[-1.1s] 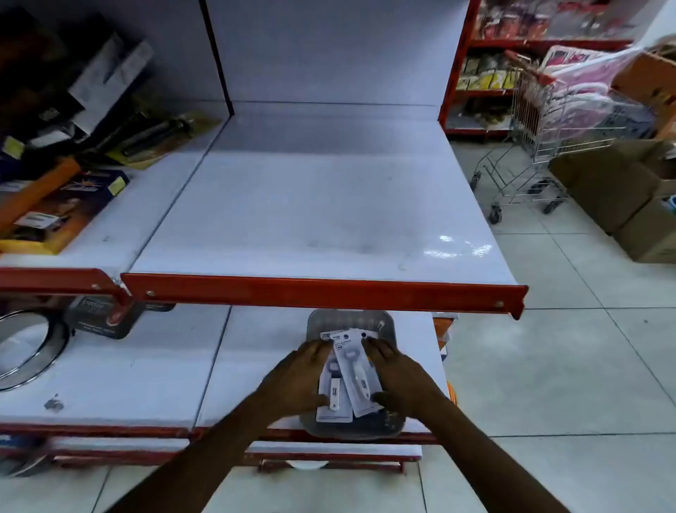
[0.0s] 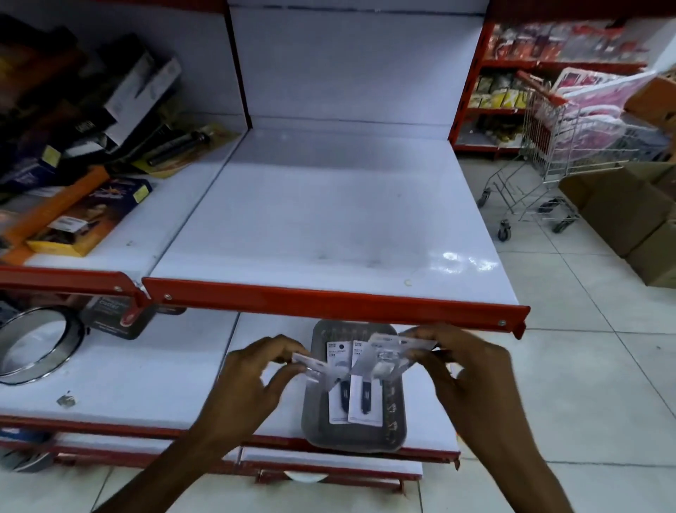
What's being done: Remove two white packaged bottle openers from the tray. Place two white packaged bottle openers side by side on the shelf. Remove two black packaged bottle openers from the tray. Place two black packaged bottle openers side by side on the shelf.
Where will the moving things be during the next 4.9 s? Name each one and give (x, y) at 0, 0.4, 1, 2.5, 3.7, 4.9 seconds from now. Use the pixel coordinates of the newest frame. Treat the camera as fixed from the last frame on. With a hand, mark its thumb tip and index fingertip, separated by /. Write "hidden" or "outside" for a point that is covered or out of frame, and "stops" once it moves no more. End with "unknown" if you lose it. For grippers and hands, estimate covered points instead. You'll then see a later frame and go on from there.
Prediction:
white packaged bottle opener: (320, 371) (287, 213) (305, 249) stops
white packaged bottle opener: (389, 355) (393, 213) (359, 252) (351, 257) stops
black packaged bottle opener: (340, 387) (340, 387) (340, 387) (340, 387) (345, 382) (391, 239)
black packaged bottle opener: (367, 389) (367, 389) (367, 389) (367, 389) (378, 385) (445, 240)
left hand: (307, 369)/(309, 362) (262, 167)/(242, 131) (319, 255)/(317, 210) (312, 342)/(308, 282) (345, 395)/(344, 325) (392, 199)/(378, 182)
right hand: (411, 351)/(404, 340) (424, 164)/(416, 130) (349, 246)/(357, 230) (389, 341)/(389, 306) (387, 375)/(383, 352) (454, 203)/(450, 193)

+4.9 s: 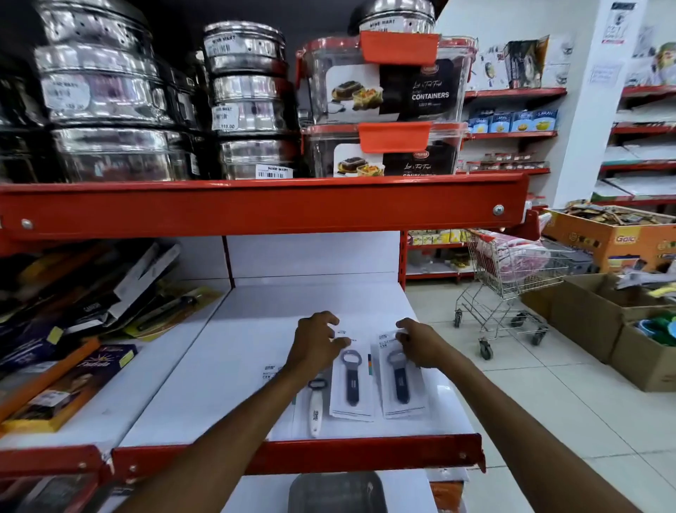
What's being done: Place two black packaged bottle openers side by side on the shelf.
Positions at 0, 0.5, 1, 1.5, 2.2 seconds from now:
black packaged bottle opener: (352, 379) (356, 386) (355, 399) stops
black packaged bottle opener: (400, 374) (402, 389) (401, 400) (400, 405) hidden
left hand: (350, 342)/(337, 327) (359, 399)/(361, 356) (360, 416)/(358, 371) (336, 414)/(334, 353) (302, 426)/(300, 368)
right hand: (403, 339)/(399, 330) (394, 381)/(400, 378) (390, 395)/(387, 371) (369, 393)/(368, 360) (345, 401)/(347, 368)

